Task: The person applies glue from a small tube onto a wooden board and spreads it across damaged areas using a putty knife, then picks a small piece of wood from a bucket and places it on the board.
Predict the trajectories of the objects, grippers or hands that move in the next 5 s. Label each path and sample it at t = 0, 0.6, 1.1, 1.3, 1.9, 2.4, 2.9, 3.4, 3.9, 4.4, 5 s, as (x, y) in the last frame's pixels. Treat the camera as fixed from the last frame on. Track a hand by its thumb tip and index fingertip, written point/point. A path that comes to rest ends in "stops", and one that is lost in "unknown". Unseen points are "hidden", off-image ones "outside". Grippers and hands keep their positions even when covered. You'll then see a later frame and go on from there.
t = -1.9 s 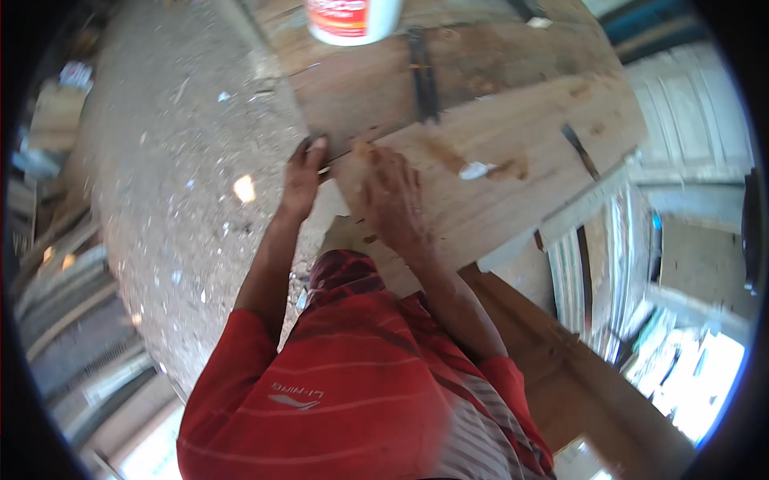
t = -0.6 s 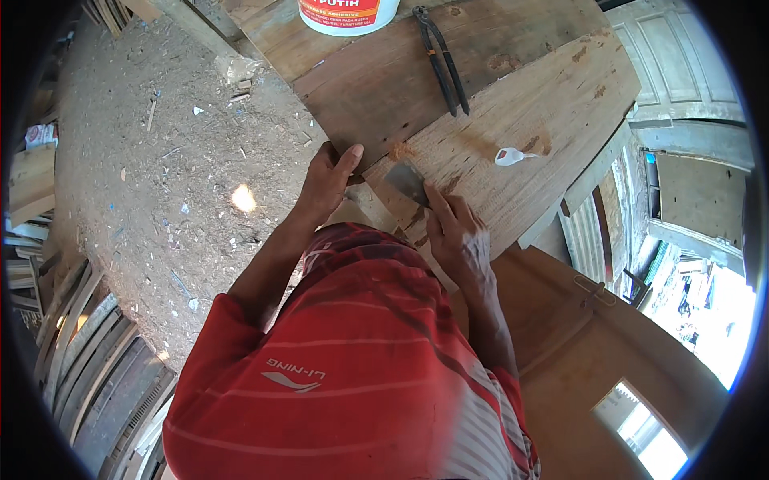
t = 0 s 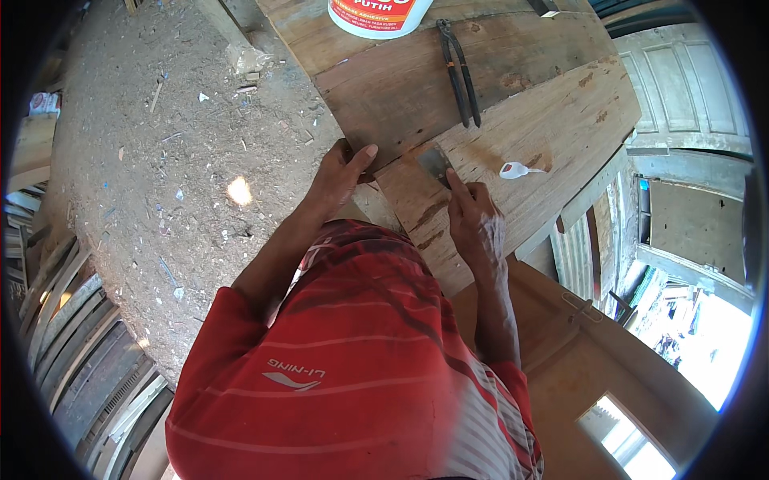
metal putty knife: (441, 170) (437, 169) (423, 174) (407, 181) (419, 168) (421, 168) (398, 178) (423, 196) (409, 184) (407, 186) (390, 191)
left hand: (373, 145)/(366, 142) (373, 146)/(366, 142) (375, 147)/(367, 143) (375, 147)/(368, 144) (377, 149)/(370, 145) (378, 151)/(376, 144) stops
right hand: (449, 201)/(449, 174) (446, 200)/(446, 175) (431, 210)/(430, 184) (424, 214)/(421, 190) (432, 205)/(434, 179) (414, 208)/(427, 183) (394, 218)/(410, 193) (441, 239)/(438, 211) (437, 224)/(430, 199) (431, 224)/(425, 200) (420, 230)/(412, 205)

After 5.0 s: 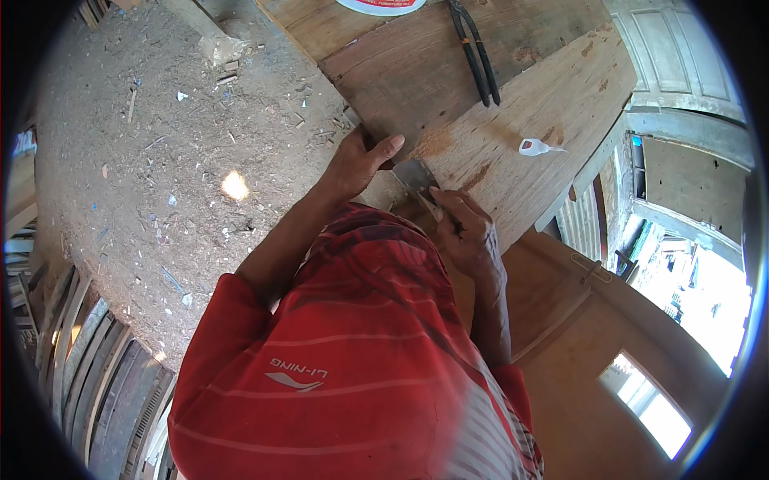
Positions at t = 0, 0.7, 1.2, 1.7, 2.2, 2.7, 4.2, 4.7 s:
metal putty knife: (422, 181) (436, 176) (433, 180) (470, 145) (478, 153) (465, 154) (451, 144) (432, 181)
right hand: (448, 214)/(439, 190) (454, 212)/(452, 187) (462, 198)/(454, 176) (502, 152)/(486, 138) (503, 174)/(498, 154) (475, 185)/(476, 164) (476, 167)/(468, 151) (466, 198)/(452, 183)

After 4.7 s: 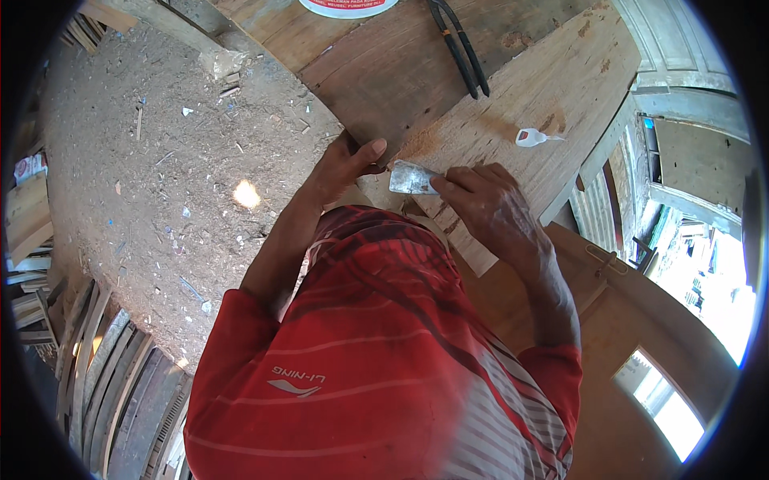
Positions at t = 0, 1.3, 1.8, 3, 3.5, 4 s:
metal putty knife: (421, 181) (466, 125) (488, 133) (466, 137) stops
right hand: (458, 197)/(442, 181) (508, 120)/(485, 118) (522, 147)/(509, 130) (479, 163)/(477, 146) stops

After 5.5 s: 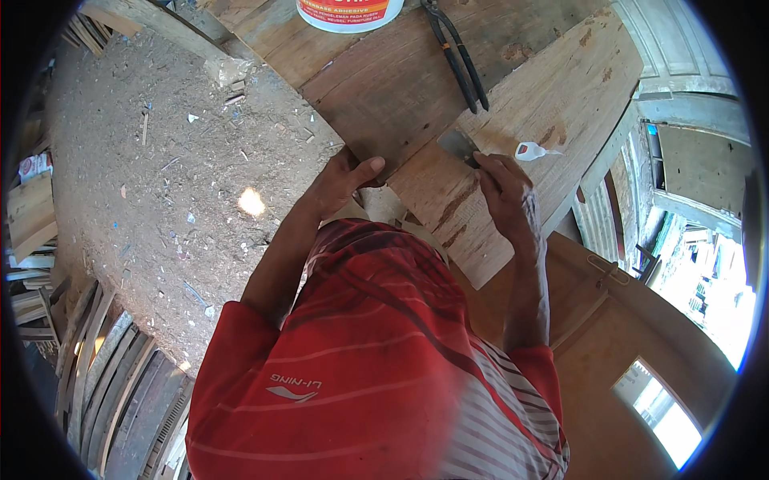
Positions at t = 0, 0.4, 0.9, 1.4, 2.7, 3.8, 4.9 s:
metal putty knife: (464, 149) (463, 150) (462, 147) (471, 143) (472, 136) (478, 138) (463, 141)
right hand: (479, 175)/(478, 157) (481, 172)/(480, 153) (479, 172)/(480, 154) (484, 171)/(484, 153) (486, 165)/(486, 145) (483, 168)/(485, 147) (463, 166)/(467, 147)

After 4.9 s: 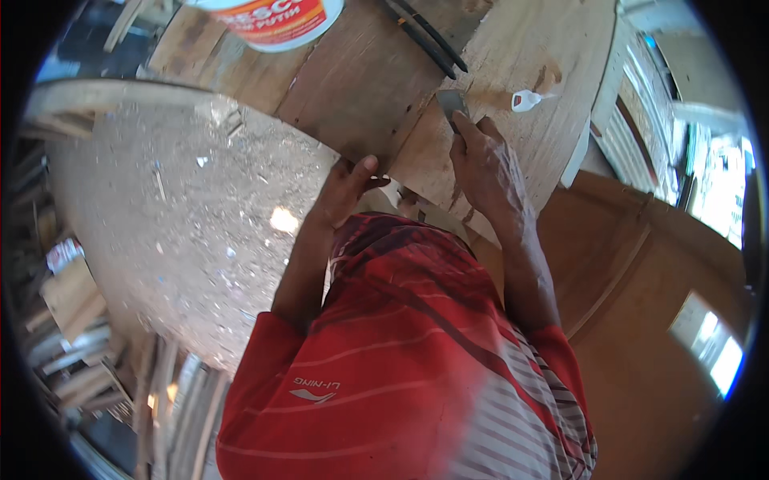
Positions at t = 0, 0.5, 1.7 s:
metal putty knife: (454, 110) (436, 147) (398, 205)
left hand: (370, 152)/(368, 139) (386, 167)/(398, 171) (379, 161)/(391, 177)
right hand: (463, 137)/(461, 115) (428, 176)/(435, 159) (394, 236)/(406, 210)

